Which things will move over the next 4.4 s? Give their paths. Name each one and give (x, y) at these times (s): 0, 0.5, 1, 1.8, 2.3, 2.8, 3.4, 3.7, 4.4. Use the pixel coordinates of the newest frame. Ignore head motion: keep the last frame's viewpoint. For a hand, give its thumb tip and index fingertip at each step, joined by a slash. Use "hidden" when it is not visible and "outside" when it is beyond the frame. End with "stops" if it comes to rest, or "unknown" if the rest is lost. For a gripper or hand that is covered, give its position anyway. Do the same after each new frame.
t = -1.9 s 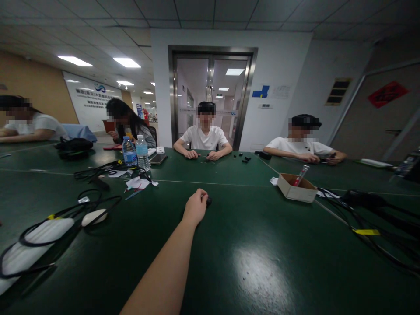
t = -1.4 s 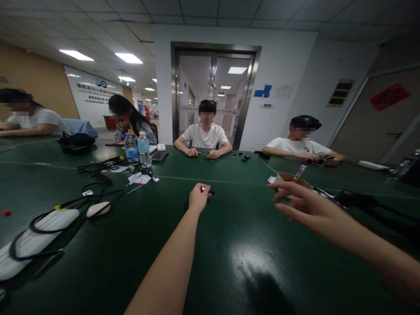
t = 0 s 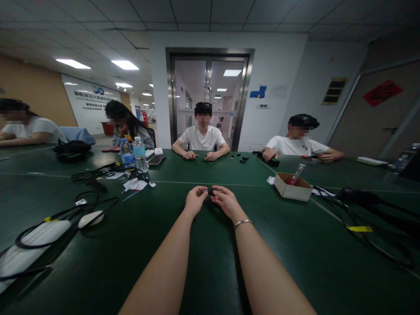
left hand: (208, 193)/(207, 189) (208, 193)/(208, 190) (207, 190)/(208, 192) (206, 188)/(205, 198) (206, 188)/(205, 199) (207, 188)/(207, 195) (204, 189)/(205, 188) stops

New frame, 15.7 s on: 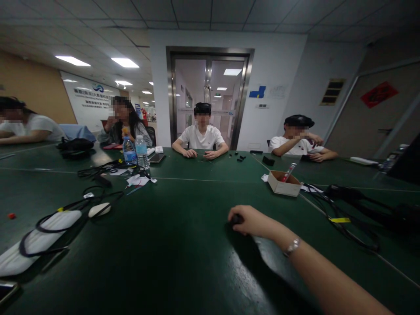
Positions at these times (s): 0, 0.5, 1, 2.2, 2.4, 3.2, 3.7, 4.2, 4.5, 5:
small black plastic device: (236, 220) (211, 195) (212, 191) (207, 192) stops
right hand: (235, 228)/(229, 222) (205, 201)/(209, 198) (207, 196)/(207, 192) (211, 193)/(210, 188) stops

